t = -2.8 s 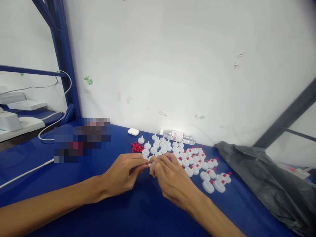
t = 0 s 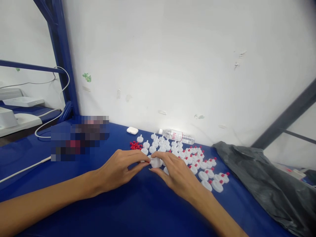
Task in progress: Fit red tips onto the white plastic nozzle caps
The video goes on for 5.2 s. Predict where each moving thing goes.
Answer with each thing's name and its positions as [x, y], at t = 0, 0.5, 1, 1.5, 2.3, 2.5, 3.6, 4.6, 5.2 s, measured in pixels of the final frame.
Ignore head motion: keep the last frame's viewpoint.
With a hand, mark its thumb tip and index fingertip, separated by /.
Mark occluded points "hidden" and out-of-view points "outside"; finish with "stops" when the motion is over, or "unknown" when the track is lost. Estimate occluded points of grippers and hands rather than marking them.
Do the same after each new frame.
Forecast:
white nozzle cap: [156, 163] [153, 163] [150, 169] [148, 171] [142, 176] stops
small red tip: [148, 161] [145, 161] hidden hidden [144, 171] stops
white nozzle cap: [157, 163] [157, 163] [157, 163] [157, 163] [157, 163] [157, 163] [155, 164] [151, 164] [157, 160]
small red tip: hidden hidden hidden hidden hidden hidden [148, 161] [144, 157] [158, 153]
left hand: [144, 161]/[150, 163] [144, 165]/[141, 173] unknown
right hand: [151, 167]/[148, 159] [148, 168]/[147, 163] [150, 172]/[146, 176] [148, 173]/[146, 179] [159, 157]/[156, 156] [159, 158]/[157, 159] [147, 168]/[149, 162] [148, 167]/[138, 159] [157, 159]/[153, 161]

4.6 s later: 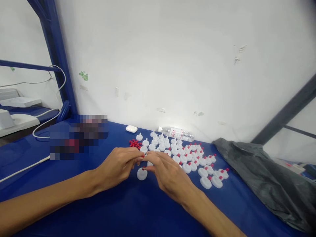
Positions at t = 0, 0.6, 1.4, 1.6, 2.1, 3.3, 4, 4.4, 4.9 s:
white nozzle cap: [150, 162] [156, 158] hidden hidden hidden hidden hidden hidden hidden
small red tip: [143, 156] [157, 151] hidden hidden hidden hidden hidden hidden hidden
white nozzle cap: [149, 157] [149, 157] [149, 157] [149, 158] [154, 165] [154, 163] [150, 154] [146, 160] [139, 167]
left hand: [138, 155]/[142, 165] [133, 145]/[134, 145] [134, 149]/[137, 150] [134, 150]/[136, 153] [136, 153]/[136, 153] [147, 157]/[146, 158] [145, 151]/[145, 155] [140, 157]/[144, 159] [139, 159]/[143, 164]
right hand: [147, 165]/[137, 158] [156, 157]/[153, 159] [149, 167]/[146, 157] [150, 167]/[145, 160] [152, 164]/[145, 164] [152, 165]/[146, 164] [151, 161]/[149, 154] [162, 159]/[155, 160] [156, 158]/[153, 150]

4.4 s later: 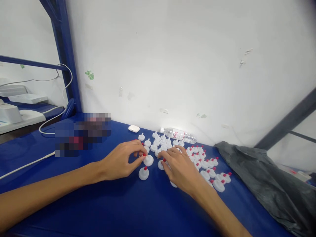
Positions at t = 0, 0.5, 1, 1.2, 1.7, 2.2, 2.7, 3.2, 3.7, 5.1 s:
white nozzle cap: [148, 160] [141, 166] [137, 163] stops
small red tip: [145, 155] [143, 159] [139, 157] stops
white nozzle cap: hidden [158, 154] [160, 153] [162, 157] [160, 163] [159, 163] [159, 160] [155, 159] [154, 160] [152, 157]
small red tip: hidden hidden hidden hidden hidden hidden hidden [145, 154] [147, 156] [154, 153]
left hand: [142, 157]/[146, 159] [141, 159]/[145, 164] [137, 156]/[139, 162] [136, 145]/[139, 150] [136, 147]/[135, 148] [140, 150]/[140, 151] [138, 150]/[138, 153] [147, 155]/[150, 154] [147, 158]/[149, 160] [138, 149]/[140, 151]
right hand: [164, 159]/[157, 160] [158, 158]/[155, 151] [159, 155]/[154, 151] [158, 156]/[156, 155] [157, 159]/[152, 161] [155, 162]/[151, 162] [156, 162]/[151, 158] [154, 163]/[150, 158] [153, 165]/[151, 165] [167, 150]/[162, 144]

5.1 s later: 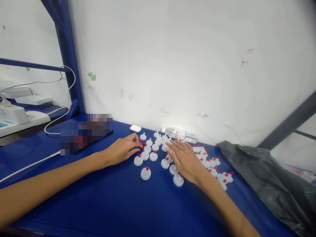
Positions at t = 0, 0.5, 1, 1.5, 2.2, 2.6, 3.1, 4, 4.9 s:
white nozzle cap: [165, 147] [165, 147] [162, 152] [156, 153] [152, 155] [150, 157] hidden hidden hidden
small red tip: hidden hidden [147, 148] [149, 152] [147, 156] [148, 154] hidden hidden hidden
left hand: [139, 149]/[141, 150] [137, 145]/[139, 146] [146, 149]/[151, 149] [147, 153]/[153, 154] [147, 154]/[143, 166] [147, 147]/[142, 156] [138, 148]/[143, 145] [139, 150]/[140, 151] [146, 151]/[151, 151]
right hand: [168, 149]/[164, 144] [167, 149]/[162, 146] [160, 155]/[156, 154] [156, 160]/[151, 155] [159, 161]/[147, 167] [156, 159]/[143, 161] [160, 154]/[157, 150] [150, 162]/[145, 159] [149, 165]/[143, 160]

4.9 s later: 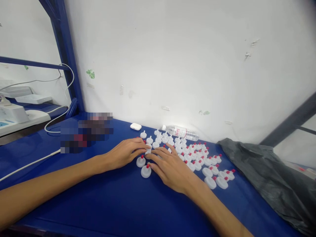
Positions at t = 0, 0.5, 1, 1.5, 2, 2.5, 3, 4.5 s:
white nozzle cap: [149, 152] [152, 155] [154, 152] [153, 155] [151, 156] [152, 158] [148, 157] [148, 157]
left hand: [146, 148]/[151, 149] [147, 147]/[150, 149] [149, 149]/[153, 148] [148, 151]/[144, 162] [144, 141]/[144, 147] [137, 145]/[142, 144] [137, 144]/[139, 145] [144, 142]/[145, 143]
right hand: [149, 163]/[143, 158] [149, 161]/[146, 157] [154, 156]/[151, 155] [161, 161]/[150, 168] [153, 159]/[145, 157] [151, 159]/[149, 156] [157, 153]/[154, 148] [156, 146]/[153, 145]

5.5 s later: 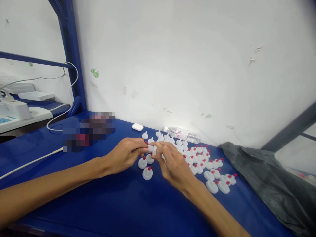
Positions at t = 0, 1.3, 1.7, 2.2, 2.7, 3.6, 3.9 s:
small red tip: [148, 149] [157, 141] hidden hidden hidden hidden hidden
white nozzle cap: [149, 148] [149, 148] [149, 148] [149, 149] [157, 148] [153, 143] [152, 143]
small red tip: hidden hidden [134, 140] [144, 141] [147, 143] stops
left hand: [148, 147]/[144, 158] [137, 143]/[135, 140] [135, 141]/[135, 142] [144, 141]/[146, 143] [145, 141]/[148, 143] [147, 145]/[150, 146] [147, 144]/[148, 148]
right hand: [158, 154]/[147, 155] [159, 149]/[154, 145] [159, 150]/[155, 148] [146, 156]/[144, 147] [154, 149]/[151, 145] [158, 151]/[144, 148] [159, 152]/[144, 152]

